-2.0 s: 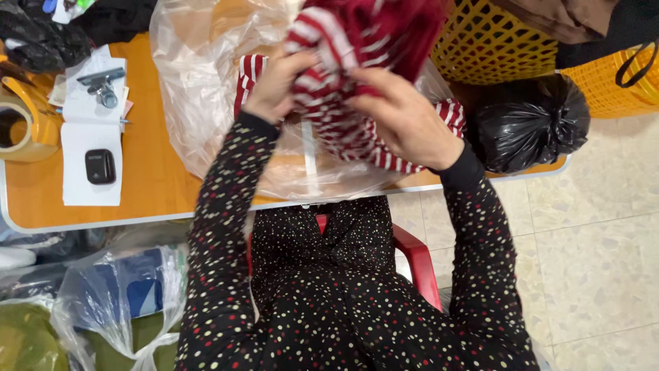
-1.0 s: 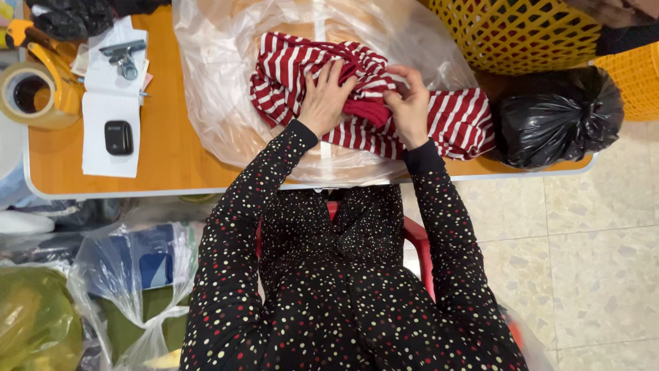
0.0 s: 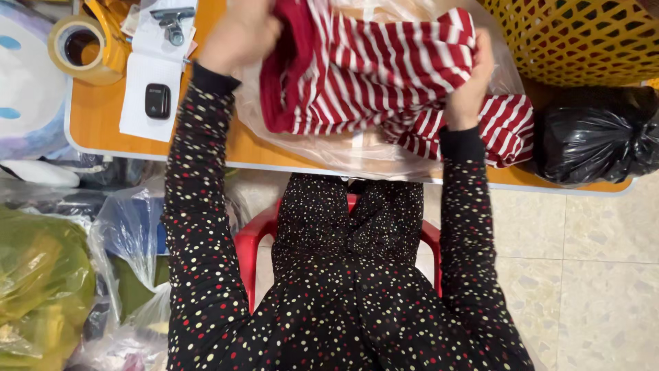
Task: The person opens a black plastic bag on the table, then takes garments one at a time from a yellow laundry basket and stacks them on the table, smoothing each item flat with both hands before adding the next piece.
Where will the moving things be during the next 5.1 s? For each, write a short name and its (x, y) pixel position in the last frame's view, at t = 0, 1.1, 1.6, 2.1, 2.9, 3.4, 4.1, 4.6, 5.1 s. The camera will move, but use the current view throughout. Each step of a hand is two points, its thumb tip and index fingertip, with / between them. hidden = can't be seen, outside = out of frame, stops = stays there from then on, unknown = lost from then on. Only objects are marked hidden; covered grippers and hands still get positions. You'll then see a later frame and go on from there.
red and white striped garment: (381, 77) hidden hidden (387, 11) outside outside stops

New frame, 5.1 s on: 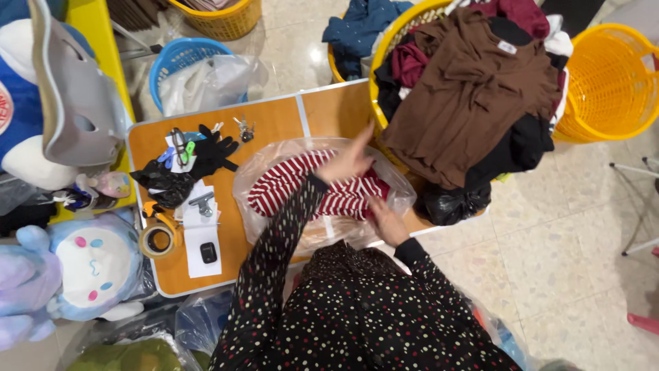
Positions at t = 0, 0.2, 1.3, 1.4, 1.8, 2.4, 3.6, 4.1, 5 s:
brown top: (468, 98) (468, 98) (434, 83) (406, 125) (314, 216) (301, 218) (316, 203) stops
plain black top: (520, 146) (520, 146) (520, 146) (520, 146) (520, 146) (520, 146) (514, 98) (457, 140) (319, 195)
left hand: (370, 163)/(373, 123) (397, 97)/(389, 53) (366, 170)/(366, 132) (350, 179)/(358, 159) (288, 217)/(298, 203) (250, 231)/(254, 211) (346, 193)/(351, 184) (378, 193)/(387, 166) (246, 224)/(263, 203)
right hand: (368, 217)/(368, 194) (398, 192)/(398, 175) (397, 175)/(400, 178) (388, 187)/(389, 181) (337, 226)/(330, 210) (385, 225)/(379, 218) (452, 143)/(455, 136) (414, 186)/(395, 154) (395, 200)/(389, 188)

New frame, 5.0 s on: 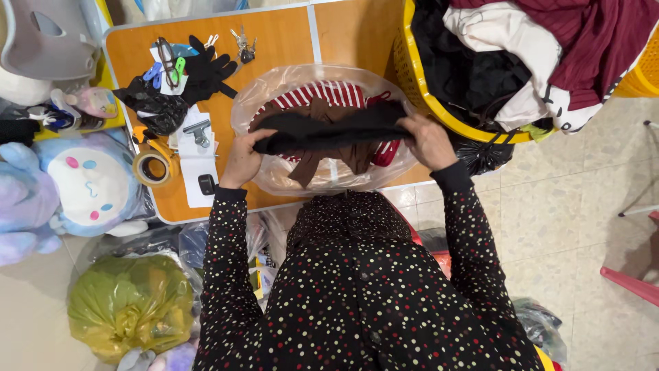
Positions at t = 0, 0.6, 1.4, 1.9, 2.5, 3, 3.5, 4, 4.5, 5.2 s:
plain black top: (332, 130) (329, 134) (301, 123) stops
maroon ribbed garment: (592, 46) (592, 46) (610, 65) (551, 43) (392, 136) (409, 129) (420, 150) (389, 198) (356, 130) (363, 98)
left hand: (257, 153)/(274, 133) (276, 116)/(262, 101) (364, 117)/(378, 95) (350, 129)/(354, 113) (332, 163)/(341, 150) (345, 158)/(346, 123) (349, 160)/(363, 131) (329, 177)/(337, 173) (245, 132)/(246, 119) (295, 140)/(267, 120)
right hand: (407, 141)/(402, 128) (438, 117)/(440, 100) (370, 157)/(365, 149) (444, 84)/(445, 76) (363, 147)/(362, 116) (367, 155)/(370, 140) (361, 159)/(357, 139) (315, 173)/(322, 137) (408, 115)/(415, 103) (442, 123)/(449, 109)

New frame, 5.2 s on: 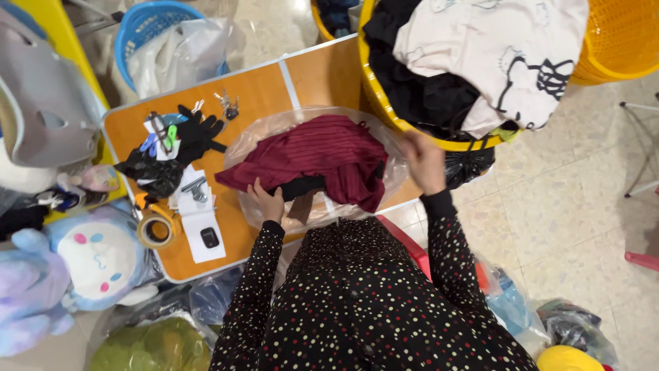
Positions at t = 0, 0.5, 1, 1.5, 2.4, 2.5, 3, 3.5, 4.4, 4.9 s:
white Hello Kitty shirt: (494, 57) (501, 40) (364, 120) (317, 173) (306, 200) (302, 197) (285, 202) (319, 157) (317, 157) (295, 132)
left hand: (281, 182)/(254, 168) (325, 152)/(326, 141) (326, 162)/(331, 149) (304, 203)/(311, 194) (292, 186)/(281, 177) (284, 178)/(273, 166) (319, 196)/(289, 160) (283, 169)/(281, 155) (301, 205)/(293, 175) (335, 162)/(333, 147)
right hand: (406, 145)/(409, 132) (452, 120)/(451, 106) (417, 116)/(429, 81) (315, 202)/(313, 192) (400, 160)/(411, 150) (396, 151)/(403, 142) (325, 180)/(317, 172) (415, 144)/(417, 128) (394, 164)/(392, 155) (471, 65)/(474, 63)

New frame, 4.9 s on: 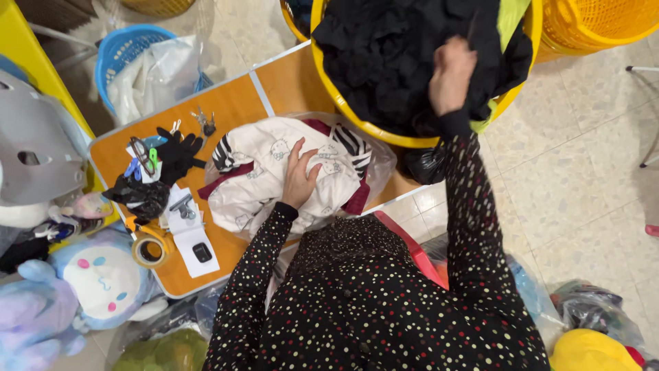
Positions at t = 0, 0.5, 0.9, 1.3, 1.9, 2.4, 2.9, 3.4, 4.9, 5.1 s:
white Hello Kitty shirt: (278, 170) (278, 170) (278, 170) (278, 170) (278, 170) (268, 136) (278, 152) (236, 194) stops
black ruffled garment: (407, 62) (394, 60) (333, 106) (299, 200) (305, 180) (299, 172) stops
lime green garment: (512, 21) (512, 21) (512, 21) (512, 21) (512, 21) (512, 21) (512, 21) (512, 21) (432, 14) (424, 28)
left hand: (319, 166)/(315, 151) (358, 154)/(357, 127) (294, 140)/(269, 113) (281, 200)/(271, 184) (317, 212)/(306, 182) (291, 177)/(270, 137) (299, 182)/(286, 172) (305, 195)/(298, 169) (324, 162)/(328, 147) (324, 160)/(324, 148)
right hand: (436, 59)/(437, 57) (441, 47)/(483, 19) (350, 190)/(339, 179) (348, 180)/(364, 179) (354, 199)/(340, 169) (371, 181)/(351, 160) (371, 180)/(355, 158) (384, 111)/(389, 91) (462, 31)/outside (499, 33)/(524, 24)

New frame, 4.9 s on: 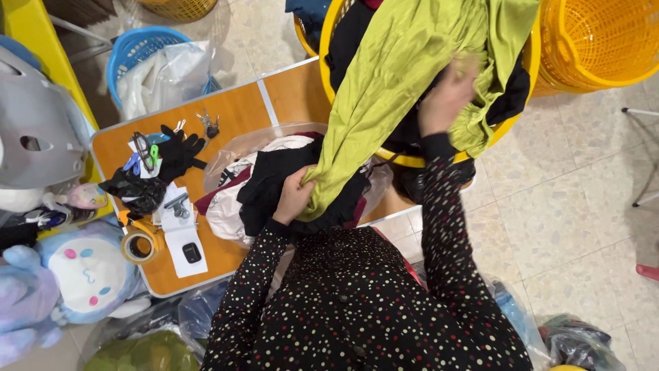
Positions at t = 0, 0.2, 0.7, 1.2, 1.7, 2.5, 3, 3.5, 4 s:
lime green garment: (407, 72) (403, 79) (378, 114) (384, 115) (398, 104) (398, 115) (328, 175) (321, 184) (305, 186)
left hand: (314, 181)/(319, 168) (315, 179)/(316, 168) (307, 184)/(327, 179) (287, 215)/(284, 188) (392, 114)/(384, 101) (399, 135)/(391, 121) (298, 194)/(296, 181) (293, 215)/(306, 181) (264, 197)/(254, 169)
right hand: (444, 78)/(462, 51) (478, 81)/(499, 77) (333, 205)/(329, 181) (393, 159)/(392, 141) (456, 111)/(471, 107) (424, 136)/(419, 126) (356, 218)/(344, 198) (372, 184)/(353, 160) (354, 207)/(344, 177)

